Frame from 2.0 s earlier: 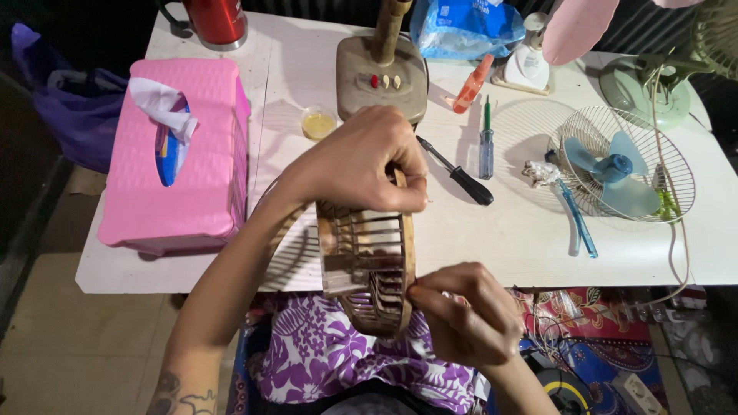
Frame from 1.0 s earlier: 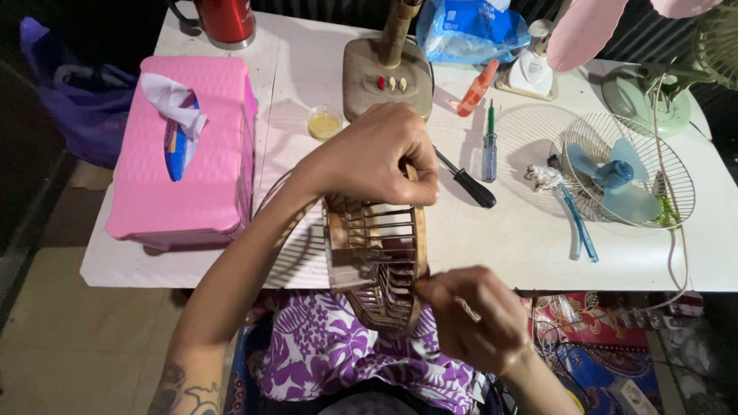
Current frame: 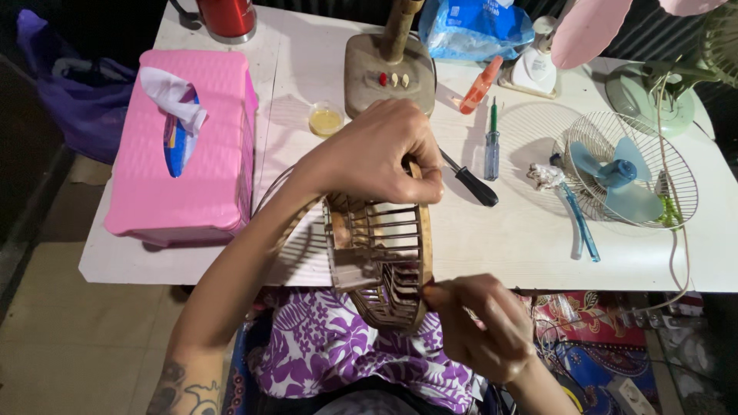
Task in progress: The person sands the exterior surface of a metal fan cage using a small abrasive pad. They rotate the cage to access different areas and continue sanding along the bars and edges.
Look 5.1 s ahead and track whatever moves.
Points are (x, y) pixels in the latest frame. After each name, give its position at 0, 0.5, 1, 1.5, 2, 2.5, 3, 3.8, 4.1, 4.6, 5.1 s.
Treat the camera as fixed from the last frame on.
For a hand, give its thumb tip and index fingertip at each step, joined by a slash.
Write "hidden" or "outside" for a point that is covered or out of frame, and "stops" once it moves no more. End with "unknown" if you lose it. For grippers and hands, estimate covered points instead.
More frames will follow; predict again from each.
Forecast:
brown fan cage: (379, 250) (377, 248) (375, 233) (373, 231) (376, 232) (375, 228) (374, 225) (374, 228) (382, 222) (385, 221) (385, 214)
maroon abrasive pad: (419, 285) (412, 273) (411, 297) (409, 299) (412, 297) (411, 292) (407, 300) (408, 300) (428, 306) (460, 307) (478, 283)
left hand: (425, 194)/(417, 195) (424, 191)/(421, 190) (423, 170)/(412, 174) (415, 163)/(393, 159) (419, 163)/(397, 166) (420, 165)/(396, 165) (419, 159)/(392, 161) (417, 160)/(392, 160) (423, 143)/(388, 146) (424, 136)/(379, 156) (414, 130)/(381, 149)
right hand: (438, 287)/(433, 287) (433, 278)/(423, 279) (411, 324)/(417, 320) (410, 323)/(413, 319) (424, 308)/(422, 313) (427, 302)/(425, 304) (419, 318)/(418, 320) (423, 310)/(421, 307) (438, 315)/(447, 309) (482, 295)/(487, 277) (510, 300)/(509, 287)

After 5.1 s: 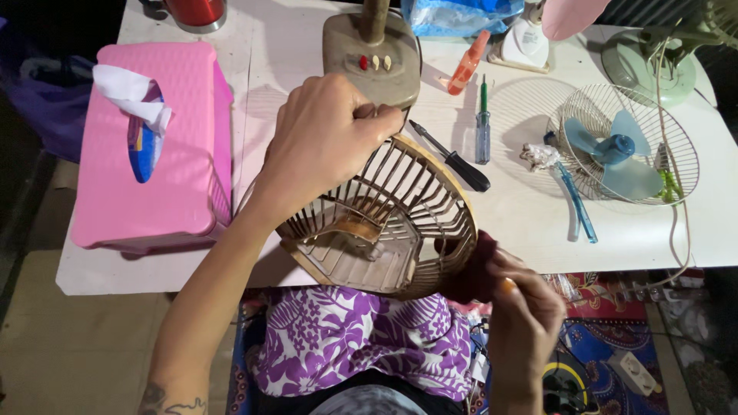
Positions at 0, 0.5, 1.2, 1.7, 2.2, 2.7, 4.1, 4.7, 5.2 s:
brown fan cage: (367, 207) (366, 201) (361, 191) (365, 183) (364, 183) (360, 183) (359, 181) (357, 180) (349, 177)
maroon abrasive pad: (470, 270) (461, 251) (464, 221) (464, 211) (461, 225) (462, 217) (453, 229) (448, 229) (449, 219)
left hand: (391, 115)/(358, 138) (394, 110)/(360, 138) (390, 106)/(355, 144) (374, 95)/(331, 136) (375, 91)/(332, 129) (365, 96)/(332, 135) (354, 89)/(317, 123) (345, 84)/(309, 124) (335, 85)/(306, 127)
right hand: (505, 286)/(503, 272) (478, 232)/(482, 223) (474, 198)/(475, 195) (473, 196)/(475, 196) (476, 205)/(477, 205) (472, 192)/(474, 191) (461, 207)/(472, 213) (460, 208)/(467, 212) (456, 196)/(464, 200)

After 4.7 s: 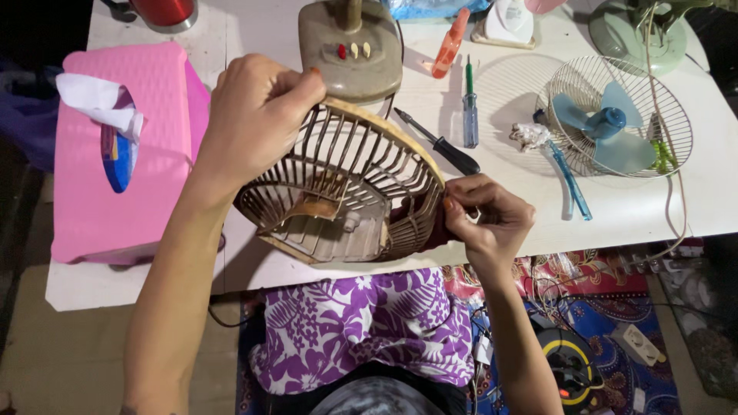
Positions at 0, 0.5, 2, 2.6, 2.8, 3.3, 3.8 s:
brown fan cage: (339, 179) (330, 176) (377, 266) (370, 283) (377, 282) (378, 267) (376, 252)
maroon abrasive pad: (438, 221) (438, 211) (467, 239) (486, 274) (486, 271) (485, 251) (484, 244)
left hand: (316, 79)/(283, 124) (306, 81)/(281, 128) (367, 247)/(330, 284) (369, 271)/(353, 287) (372, 249)/(348, 285) (361, 194)/(334, 237) (356, 164)/(318, 219)
right hand: (450, 198)/(457, 202) (444, 187)/(453, 191) (450, 259)/(461, 249) (496, 294)/(475, 287) (450, 286)/(452, 281) (456, 234)/(460, 238) (462, 218)/(458, 220)

